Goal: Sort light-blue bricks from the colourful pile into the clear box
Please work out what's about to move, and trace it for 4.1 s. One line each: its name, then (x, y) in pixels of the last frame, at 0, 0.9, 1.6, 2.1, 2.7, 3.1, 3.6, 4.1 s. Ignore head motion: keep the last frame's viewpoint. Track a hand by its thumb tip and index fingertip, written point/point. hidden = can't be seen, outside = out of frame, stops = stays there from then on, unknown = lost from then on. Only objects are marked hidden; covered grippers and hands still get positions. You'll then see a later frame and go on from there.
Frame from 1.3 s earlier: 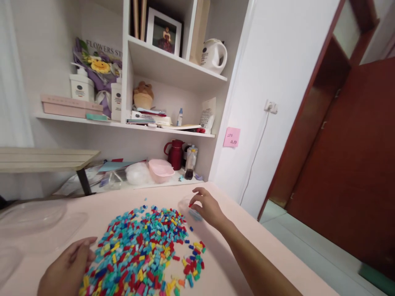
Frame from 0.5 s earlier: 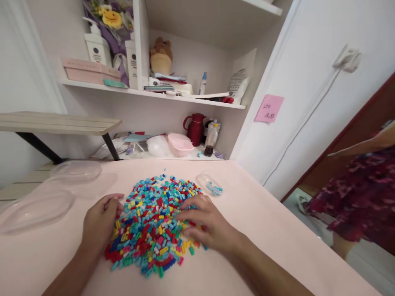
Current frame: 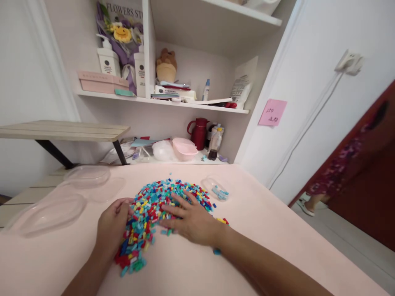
pile of colourful bricks: (157, 210) (173, 204) stops
right hand: (173, 234)/(161, 226) (205, 217)/(197, 219) (196, 222)/(186, 219) (195, 226)/(191, 227) (197, 218)/(195, 218) (223, 185)/(220, 185) (218, 198)/(213, 200) (222, 211)/(216, 209)

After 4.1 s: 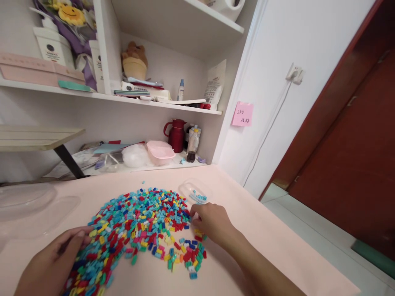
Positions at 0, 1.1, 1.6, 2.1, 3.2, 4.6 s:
right hand: (199, 221)/(193, 219) (203, 201)/(202, 205) (197, 202)/(193, 205) (196, 224)/(189, 225) (188, 228)/(182, 228) (198, 196)/(194, 196)

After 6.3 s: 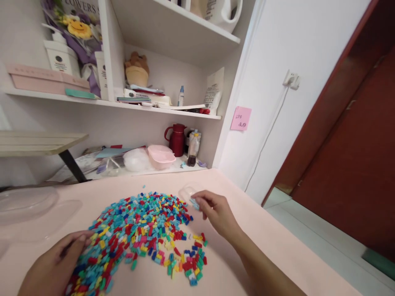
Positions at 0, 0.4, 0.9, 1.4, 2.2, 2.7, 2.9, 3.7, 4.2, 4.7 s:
left hand: (85, 235)/(92, 236) (73, 234)/(79, 232) (61, 264)/(63, 238) outside/(97, 247) (110, 202)/(116, 196) unknown
right hand: (198, 200)/(193, 202) (176, 233)/(170, 241) (178, 229)/(170, 237) (180, 230)/(173, 238) (180, 224)/(175, 208) (170, 238)/(172, 209) (162, 260)/(156, 221) (191, 226)/(178, 227) (195, 229)/(185, 233) (185, 229)/(176, 224)

